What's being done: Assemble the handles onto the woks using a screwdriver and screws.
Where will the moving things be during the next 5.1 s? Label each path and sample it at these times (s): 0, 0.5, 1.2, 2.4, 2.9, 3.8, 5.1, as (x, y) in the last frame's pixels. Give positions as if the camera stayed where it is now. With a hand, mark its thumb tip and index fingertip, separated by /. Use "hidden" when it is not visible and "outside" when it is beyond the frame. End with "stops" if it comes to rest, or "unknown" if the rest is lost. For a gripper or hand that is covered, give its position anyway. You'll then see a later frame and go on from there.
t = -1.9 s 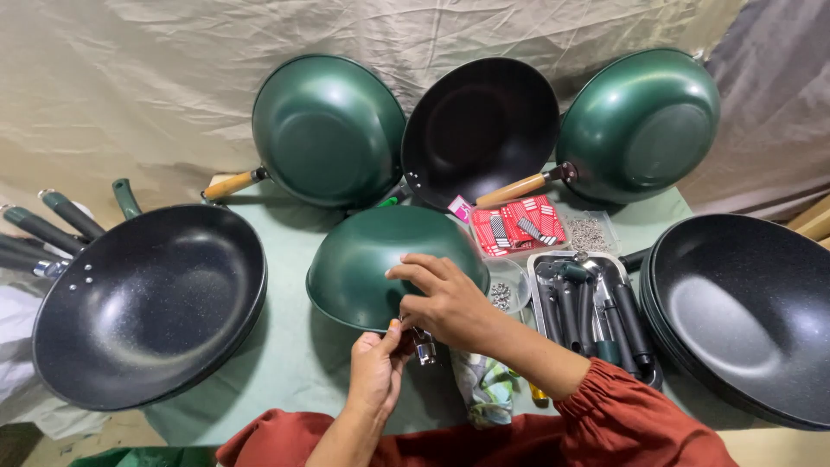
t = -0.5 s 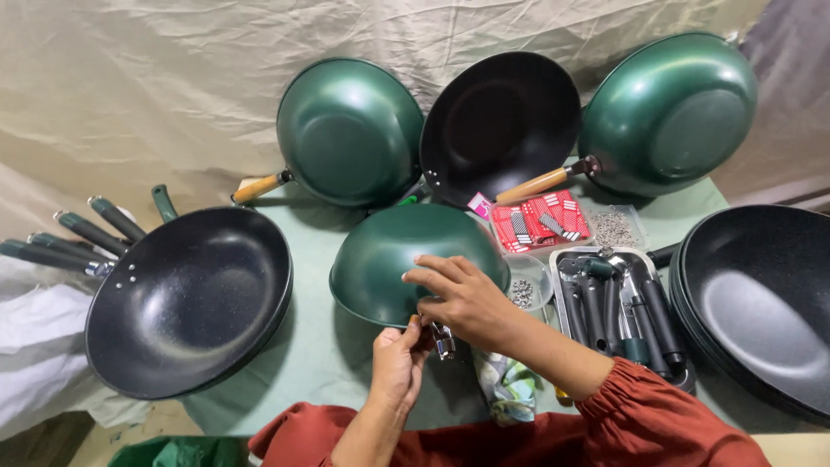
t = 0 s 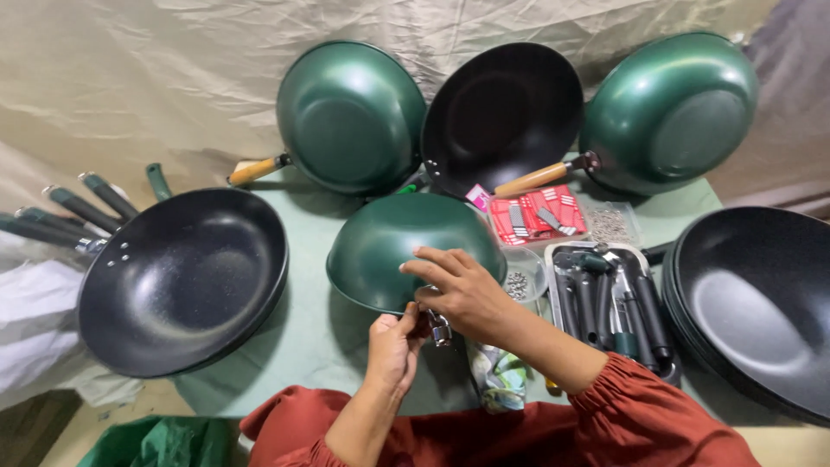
right hand: (420, 294)/(425, 300) (415, 299)/(434, 299) (423, 288)/(418, 287) (416, 300)/(436, 297) (428, 285)/(431, 283) (419, 297)/(432, 296) (419, 299)/(432, 301)

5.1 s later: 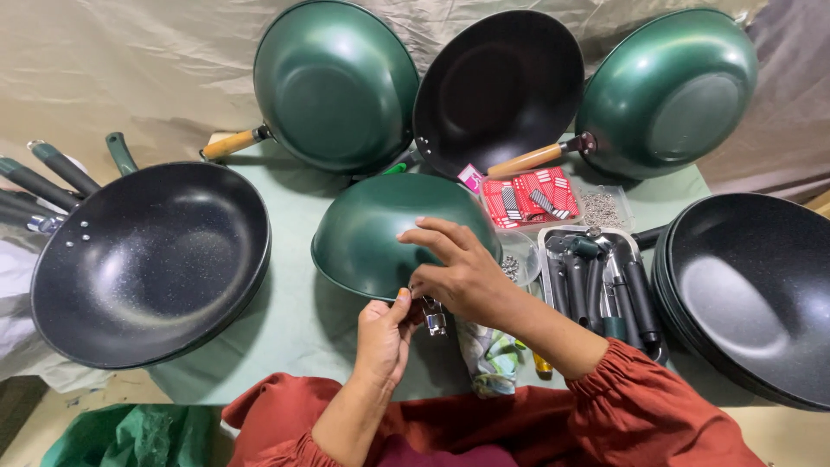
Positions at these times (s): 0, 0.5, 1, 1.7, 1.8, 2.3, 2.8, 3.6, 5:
left hand: (405, 290)/(394, 307) (403, 293)/(408, 288) (403, 294)/(409, 291) (403, 296)/(409, 291) (405, 295)/(409, 289) (405, 292)/(393, 311) (406, 291)/(395, 310) (406, 293)/(399, 307) (404, 295)/(392, 314)
right hand: (405, 281)/(419, 283) (416, 272)/(422, 266) (407, 283)/(411, 287) (410, 284)/(432, 273) (415, 274)/(430, 268) (419, 275)/(417, 288) (413, 283)/(425, 286) (418, 277)/(413, 288) (416, 277)/(415, 289)

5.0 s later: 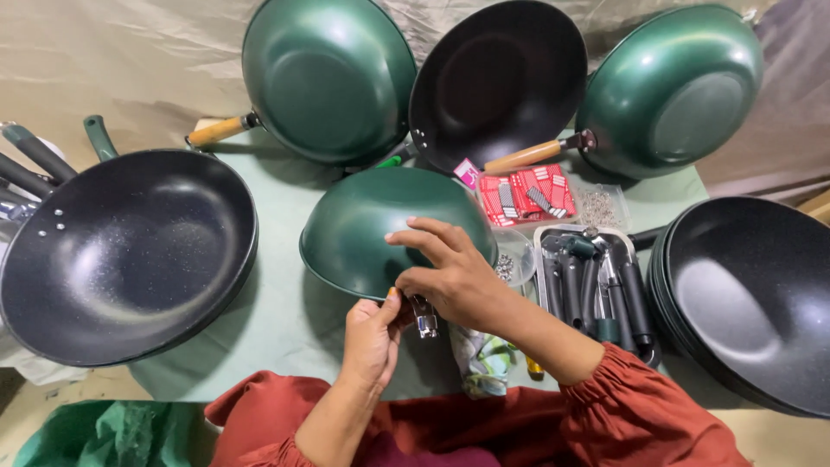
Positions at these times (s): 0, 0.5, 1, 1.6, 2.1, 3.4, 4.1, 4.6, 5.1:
left hand: (394, 291)/(381, 311) (395, 291)/(383, 311) (394, 290)/(375, 314) (394, 291)/(381, 309) (392, 291)/(378, 313) (394, 290)/(385, 308) (396, 292)/(400, 285) (393, 288)/(387, 302) (390, 287)/(375, 307)
right hand: (405, 274)/(404, 286) (396, 282)/(410, 284) (410, 269)/(417, 266) (405, 274)/(402, 285) (396, 279)/(408, 285) (396, 279)/(410, 284) (395, 281)/(393, 282) (402, 269)/(407, 285) (451, 243)/(430, 237)

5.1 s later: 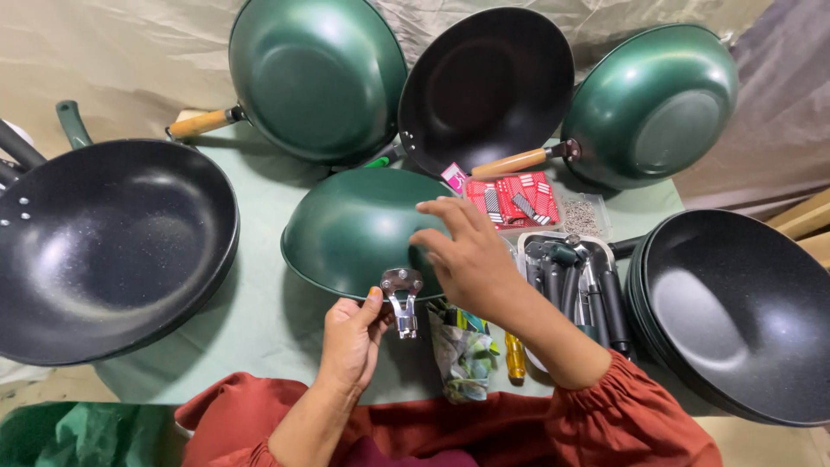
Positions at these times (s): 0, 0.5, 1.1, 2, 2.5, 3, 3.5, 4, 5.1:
small green wok with speckled black interior and metal bracket: (377, 233) (375, 226) (373, 195) (369, 250) (364, 254) (363, 255) (365, 256) (370, 254) (368, 261)
yellow-handled screwdriver: (514, 342) (514, 342) (514, 342) (514, 342) (514, 342) (505, 359) (507, 356) (449, 315) (411, 261)
left hand: (376, 291)/(359, 311) (377, 274)/(383, 272) (408, 244)/(413, 220) (401, 333)/(411, 326) (394, 338)/(403, 344) (434, 338)/(414, 316) (442, 312)/(438, 288) (470, 317)/(461, 291) (388, 272)/(397, 253)
right hand: (439, 249)/(419, 242) (450, 244)/(420, 207) (465, 236)/(469, 184) (443, 277)/(448, 274) (505, 302)/(523, 320) (497, 335)/(501, 331) (501, 331)/(513, 336) (457, 277)/(457, 281) (479, 254)/(470, 242)

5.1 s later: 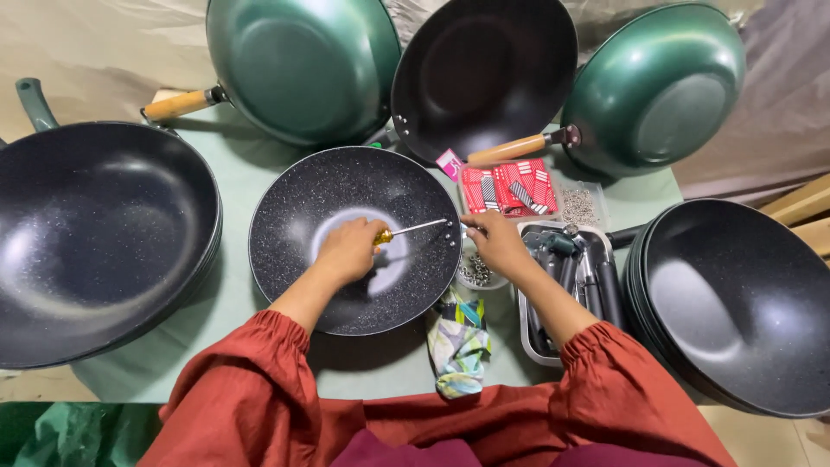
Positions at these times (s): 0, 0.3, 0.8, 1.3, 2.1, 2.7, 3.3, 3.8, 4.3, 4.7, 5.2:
left hand: (377, 250)/(385, 231) (378, 250)/(387, 232) (377, 252)/(386, 234) (379, 249)/(385, 230) (379, 246)/(381, 226) (381, 238)/(372, 224) stops

